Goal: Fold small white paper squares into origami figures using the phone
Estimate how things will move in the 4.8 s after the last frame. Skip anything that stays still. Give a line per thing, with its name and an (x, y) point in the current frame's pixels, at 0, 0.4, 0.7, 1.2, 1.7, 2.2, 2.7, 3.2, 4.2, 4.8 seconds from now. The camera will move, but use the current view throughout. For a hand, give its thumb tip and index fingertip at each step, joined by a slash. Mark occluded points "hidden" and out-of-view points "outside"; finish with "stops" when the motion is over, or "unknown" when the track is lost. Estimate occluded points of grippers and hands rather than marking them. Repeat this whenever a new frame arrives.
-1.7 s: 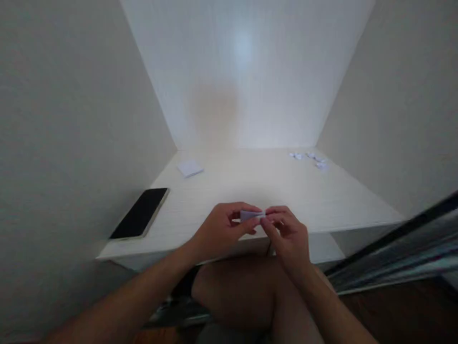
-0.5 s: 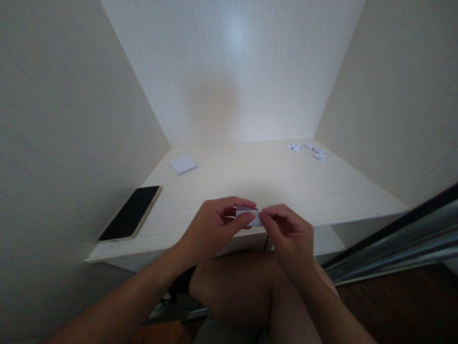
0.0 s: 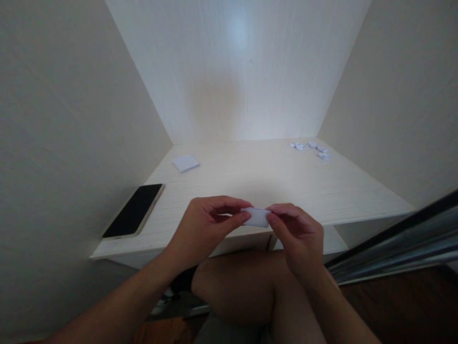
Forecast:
small white paper square: (255, 217) (255, 218) (254, 219) (252, 221) (250, 224) (250, 227) (247, 230) (249, 230) (268, 225) (263, 224)
left hand: (253, 214)/(253, 209) (250, 214)/(251, 210) (250, 215)/(249, 212) (249, 217)/(249, 212) (248, 219)/(249, 215) (249, 221)/(249, 218) (247, 222)/(249, 221) (253, 223)/(258, 213) (267, 227)/(269, 227) (265, 217)/(262, 224)
right hand: (270, 217)/(270, 212) (267, 217)/(268, 214) (267, 219)/(268, 215) (266, 221)/(265, 218) (264, 222)/(260, 221) (259, 224)/(254, 219) (255, 227)/(250, 225) (257, 227)/(257, 236) (273, 228)/(271, 236) (271, 225)/(269, 236)

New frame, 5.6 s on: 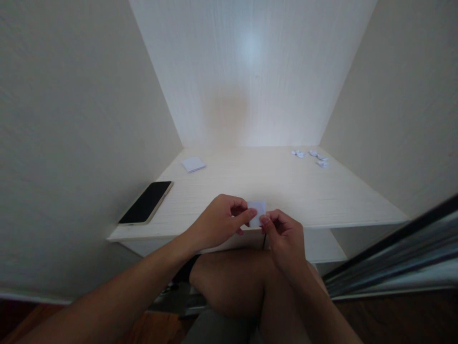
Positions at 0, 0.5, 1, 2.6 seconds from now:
left hand: (260, 214)/(252, 225) (259, 219)/(253, 230) (256, 220)/(252, 231) (165, 194)/(158, 187)

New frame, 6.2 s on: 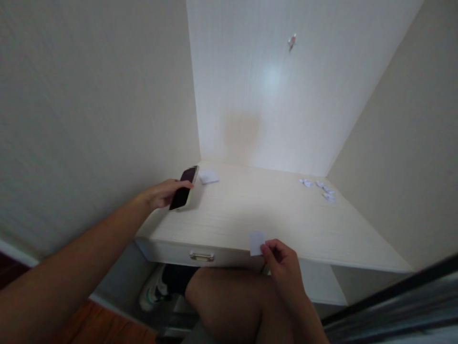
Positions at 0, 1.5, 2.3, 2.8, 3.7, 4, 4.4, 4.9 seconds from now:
small white paper square: (257, 243) (276, 233) (273, 236) stops
smartphone in light case: (185, 187) (214, 181) (205, 179) (207, 181) (205, 182) (207, 182) (205, 183) (204, 185)
left hand: (194, 188)/(191, 190) (210, 184)/(220, 179) (202, 181)/(212, 176) (205, 185)/(213, 179) (203, 181)/(213, 178) (203, 182)/(213, 177) (199, 179)/(212, 178) (186, 175)/(208, 176)
right hand: (262, 245)/(262, 255) (279, 237)/(277, 246) (276, 240)/(274, 250) stops

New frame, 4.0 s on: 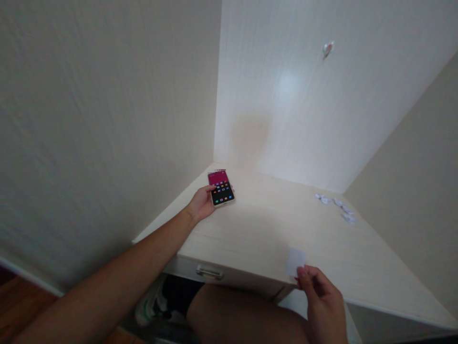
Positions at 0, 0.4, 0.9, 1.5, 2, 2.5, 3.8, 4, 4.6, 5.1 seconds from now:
smartphone in light case: (221, 188) (219, 189) (217, 191) (208, 190) (206, 190) (210, 187) (215, 185) (216, 184) (214, 182) (213, 181)
left hand: (217, 187)/(228, 183) (214, 184)/(226, 184) (200, 179)/(222, 181) (196, 177)/(213, 175) (194, 177)/(210, 175) (196, 177)/(211, 175) (220, 189)/(222, 182) (215, 188)/(219, 179) unknown

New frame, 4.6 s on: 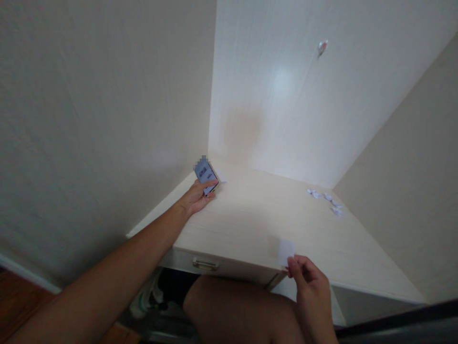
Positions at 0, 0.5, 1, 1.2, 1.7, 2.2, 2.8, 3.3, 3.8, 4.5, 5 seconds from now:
small white paper square: (286, 252) (286, 252) (286, 253) (286, 254) (285, 252) (285, 254) (272, 245) (252, 199) (263, 205) (261, 207) (259, 208)
smartphone in light case: (209, 177) (208, 175) (209, 173) (212, 173) (207, 175) (189, 197) (188, 201) (184, 205) stops
right hand: (291, 258)/(288, 269) (291, 258)/(289, 270) (291, 258)/(287, 269) (291, 258)/(288, 270) (291, 257)/(287, 267) (290, 259)/(285, 268) (277, 247)/(273, 255) (255, 204)/(253, 208) (267, 207)/(264, 210) (264, 208)/(262, 213) (262, 209)/(260, 215)

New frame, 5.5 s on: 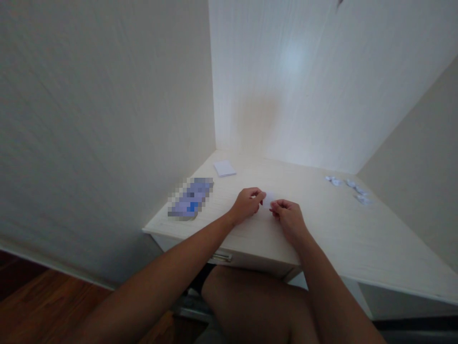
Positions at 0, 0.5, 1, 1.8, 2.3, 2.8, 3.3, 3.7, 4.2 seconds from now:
small white paper square: (268, 201) (267, 202) (271, 199) (276, 195) (273, 196) (273, 191) stops
left hand: (266, 195)/(262, 203) (264, 192)/(262, 202) (270, 201)/(266, 211) (273, 204)/(269, 191) (275, 206)/(273, 192) (273, 201)/(271, 187) stops
right hand: (269, 202)/(270, 209) (269, 204)/(270, 210) (274, 200)/(273, 205) (279, 199)/(276, 203) (277, 198)/(274, 203) (279, 198)/(278, 195) (276, 199)/(276, 194) stops

